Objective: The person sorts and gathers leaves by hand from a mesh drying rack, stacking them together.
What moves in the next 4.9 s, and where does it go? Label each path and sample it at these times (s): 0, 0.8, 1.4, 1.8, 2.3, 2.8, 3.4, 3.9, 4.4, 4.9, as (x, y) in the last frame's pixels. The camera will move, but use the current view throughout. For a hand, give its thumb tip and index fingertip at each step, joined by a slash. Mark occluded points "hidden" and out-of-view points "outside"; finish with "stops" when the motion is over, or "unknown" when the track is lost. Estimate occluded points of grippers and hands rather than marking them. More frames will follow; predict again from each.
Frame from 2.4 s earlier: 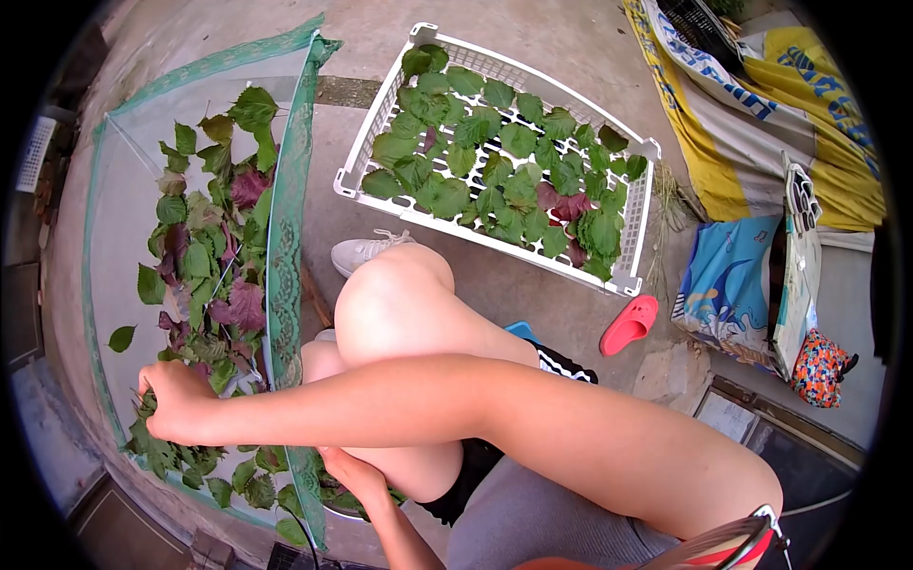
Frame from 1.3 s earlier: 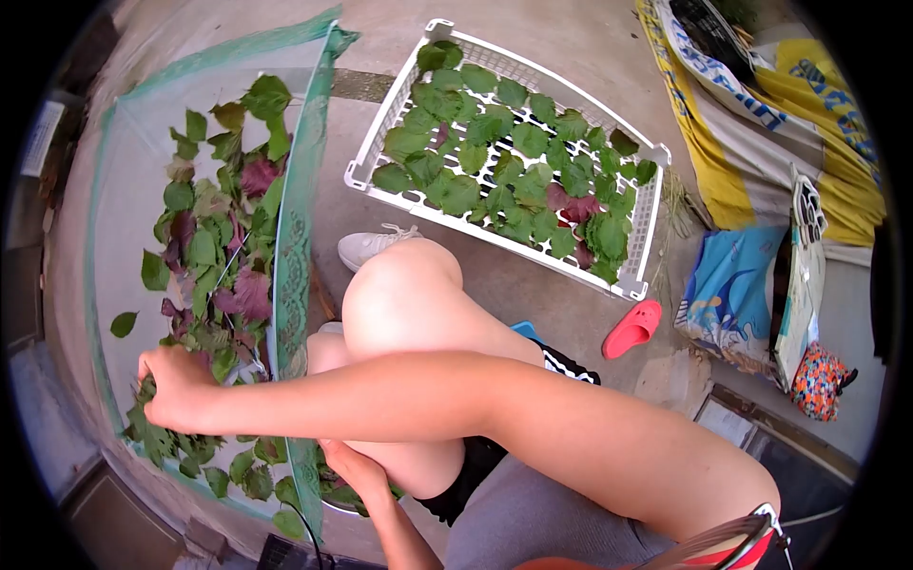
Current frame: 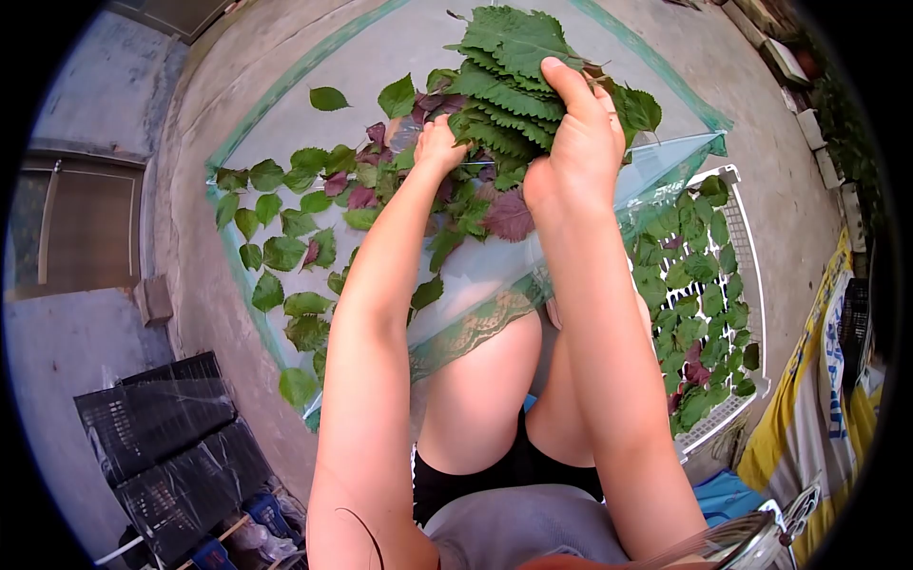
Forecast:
stack of green leaves: (511, 83) (505, 85) (460, 114) (434, 163) (467, 111) (460, 92) (472, 90) (475, 91) (483, 91) (476, 90)
broad green leaf: hidden (413, 128) (369, 113) (388, 126) (457, 68) hidden hidden hidden hidden hidden
small pointed green leaf: (398, 97) (398, 97) (398, 97) (398, 97) (398, 97) (398, 97) (399, 92) (374, 98) (373, 111) (381, 87)
left hand: (465, 152)/(442, 129) (405, 130)/(407, 130) (339, 113)/(345, 110) (363, 113)/(359, 113) (342, 126)/(343, 123) (357, 107)/(339, 97) (413, 120)/(396, 108) (367, 120)/(355, 114) (364, 130)/(361, 116) (378, 108)/(372, 92)
right hand: (552, 62)/(571, 65) (542, 63)/(562, 67) (477, 88)/(499, 83) (418, 120)/(445, 104) (499, 77)/(523, 81) (501, 61)/(526, 70) (514, 59)/(541, 68) (518, 62)/(545, 70) (527, 59)/(555, 69) (520, 62)/(547, 69)

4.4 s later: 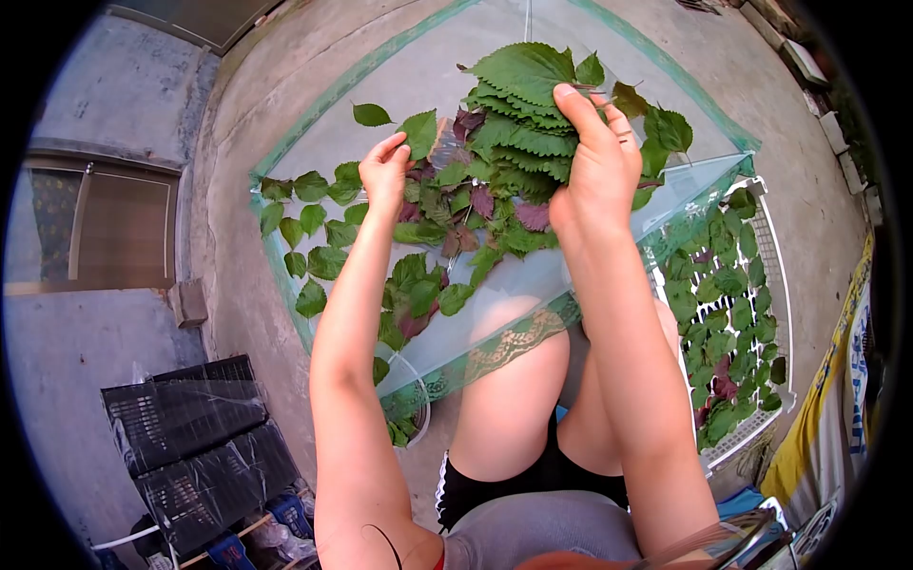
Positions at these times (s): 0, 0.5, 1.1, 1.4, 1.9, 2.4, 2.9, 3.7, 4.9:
small pointed green leaf: (419, 133) (424, 109) (441, 114) stops
left hand: (407, 147)/(404, 134) (419, 126)/(412, 109) (416, 167)/(415, 162) (424, 196)/(410, 179) (429, 192)/(418, 176) (409, 184)/(400, 176) (429, 199)/(424, 197) (436, 185)/(430, 189) (461, 243)/(467, 235)

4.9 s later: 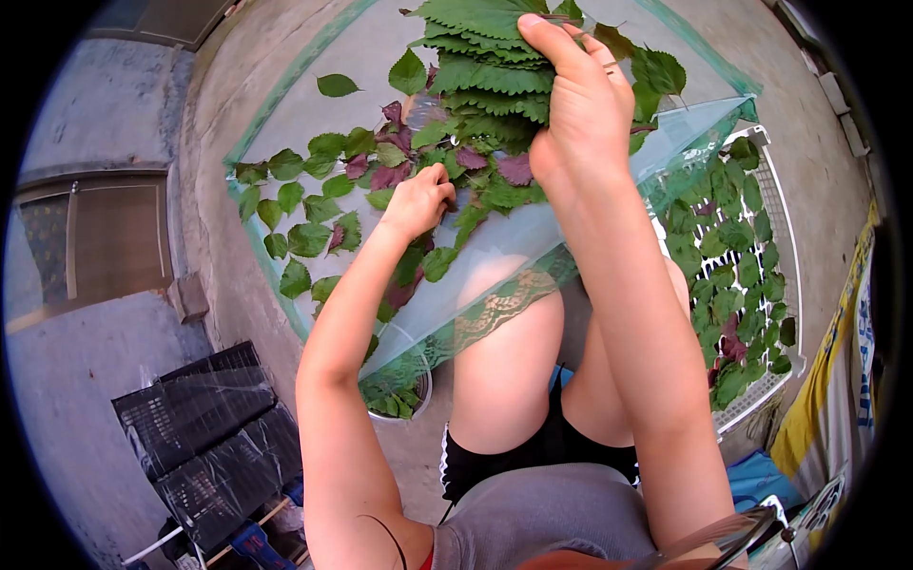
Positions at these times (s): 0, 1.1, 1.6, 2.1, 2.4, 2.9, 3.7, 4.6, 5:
left hand: (442, 204)/(448, 196) (425, 193)/(430, 182) (432, 195)/(436, 181) (462, 196)/(459, 192) (482, 196)/(490, 187) (491, 195)/(490, 192) (467, 194)/(462, 180) (459, 193)/(452, 161) (463, 210)/(476, 203)

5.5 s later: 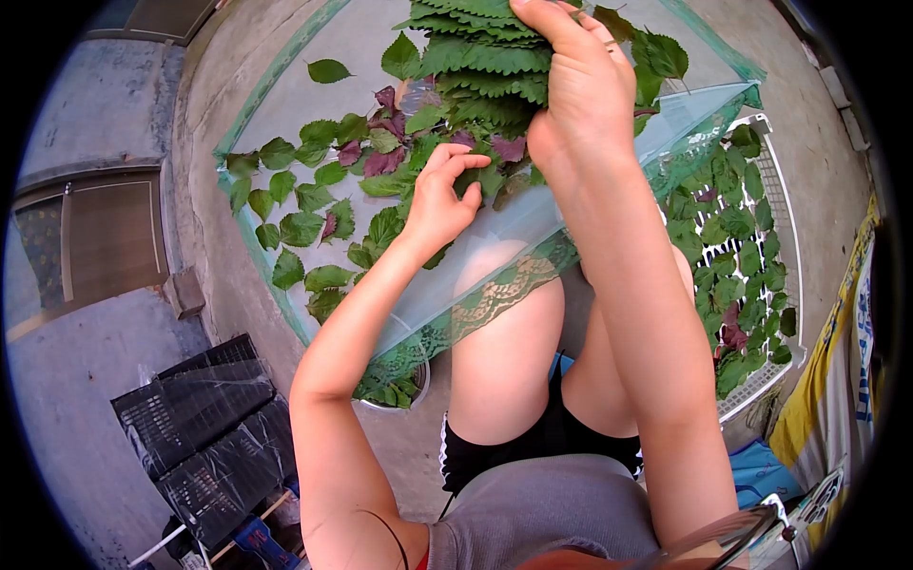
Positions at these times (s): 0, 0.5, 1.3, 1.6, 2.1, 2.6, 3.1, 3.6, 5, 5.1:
stack of green leaves: (485, 46) (485, 46) (476, 44) (437, 98) (448, 83) (454, 54) (454, 56) (451, 60) (449, 60) (462, 52)
large serrated green leaf: (482, 180) (489, 193) (410, 153) (364, 147) (397, 156) (496, 199) (469, 186) (454, 191) (425, 13) hidden
left hand: (477, 185)/(484, 162) (498, 195)/(497, 177) (368, 145)/(375, 162) (313, 125)/(327, 143) (363, 138)/(361, 155) (510, 209)/(499, 205) (471, 205)/(467, 176) (461, 206)/(453, 163) (352, 89)/(354, 70) (403, 125)/(403, 116)
right hand: outside outside (519, 1)/(547, 5) (435, 56)/(460, 44) (463, 36)/(493, 31) (493, 2)/(520, 7) (494, 4)/(517, 7) (488, 13)/(510, 12) (477, 14)/(509, 6) outside

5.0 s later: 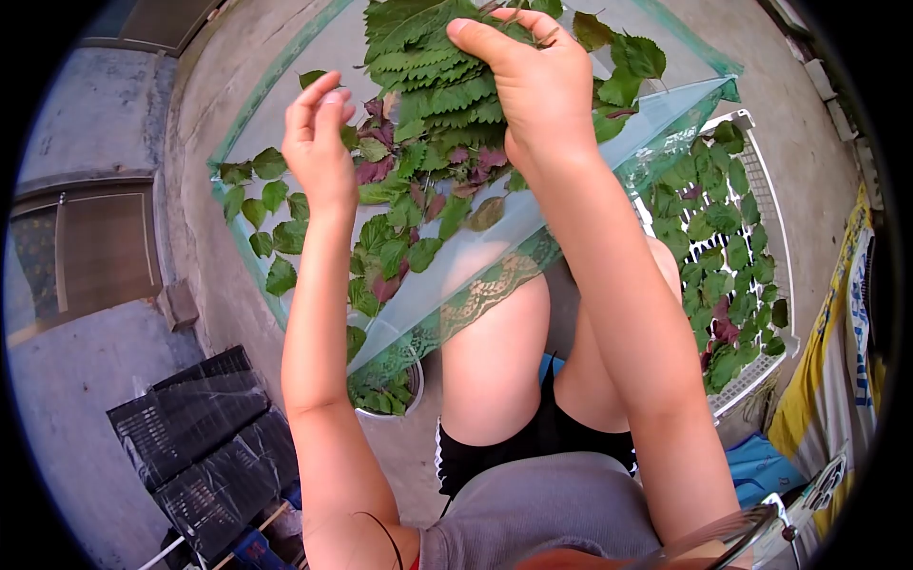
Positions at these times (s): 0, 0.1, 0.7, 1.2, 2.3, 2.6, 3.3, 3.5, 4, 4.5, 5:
stack of green leaves: (432, 68) (444, 60) (450, 59) (445, 62) (417, 137) (422, 140) (466, 53) (465, 51) (464, 48) (438, 97) (432, 123)
dark green leaf: hidden hidden (436, 168) (389, 135) (351, 87) (353, 90) outside hidden hidden hidden hidden
round green leaf: hidden hidden hidden hidden hidden hidden hidden hidden (403, 127) (289, 52) (388, 51)
left hand: (342, 98)/(344, 80) (391, 133)/(391, 124) (431, 162)/(425, 153) (369, 144)/(367, 141) (349, 96)/(342, 80) (369, 97)/(348, 79) (406, 138)/(402, 131) (405, 135)/(401, 132) (395, 128)/(386, 117) (279, 78)/(262, 62) (365, 82)/(375, 64)
right hand: (457, 24)/(488, 15) (475, 10)/(504, 9) (480, 10)/(509, 7) (469, 23)/(504, 17) (405, 93)/(416, 68) (392, 99)/(411, 74) (500, 7)/(524, 16) (505, 5)/(528, 18) (506, 4)/(527, 15) (457, 44)/(468, 51) (423, 70)/(435, 66)

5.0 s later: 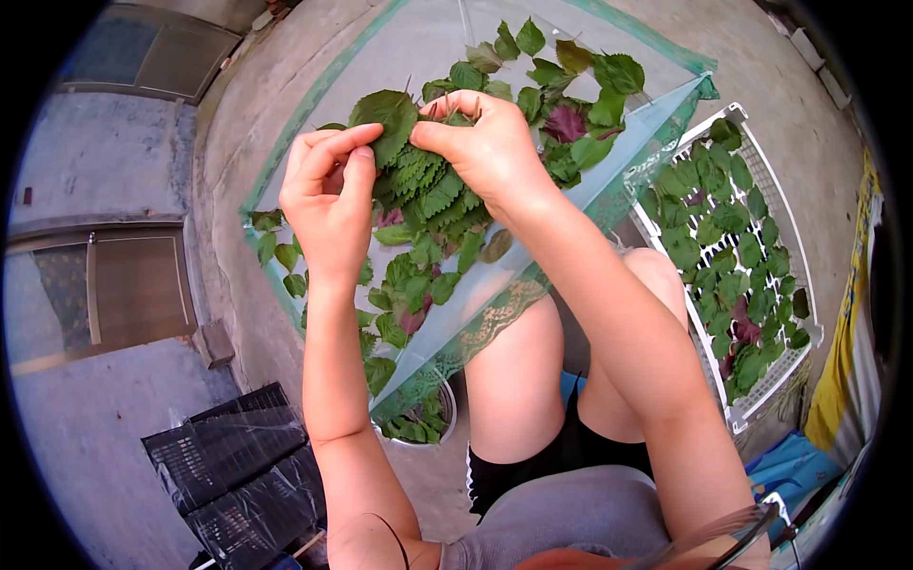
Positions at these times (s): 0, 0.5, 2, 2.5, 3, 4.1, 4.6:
stack of green leaves: (428, 174) (426, 174) (466, 90) (437, 137) (428, 176) (434, 176) (448, 111)
round green leaf: (382, 118) (377, 113) (464, 31) (410, 85) hidden hidden hidden
jagged green leaf: hidden hidden (427, 186) (318, 130) (360, 110) (374, 108) (437, 59)
left hand: (367, 146)/(374, 131) (381, 133)/(364, 122) (421, 158)/(421, 158) (298, 162)/(294, 152) (368, 134)/(322, 110) (373, 143)/(367, 120) (361, 131)/(362, 117)
right hand: (414, 130)/(425, 123) (404, 130)/(415, 120) (494, 46)/(517, 51) (438, 97)/(454, 98) (407, 130)/(424, 133) (404, 127)/(418, 123) (468, 66)/(482, 76)

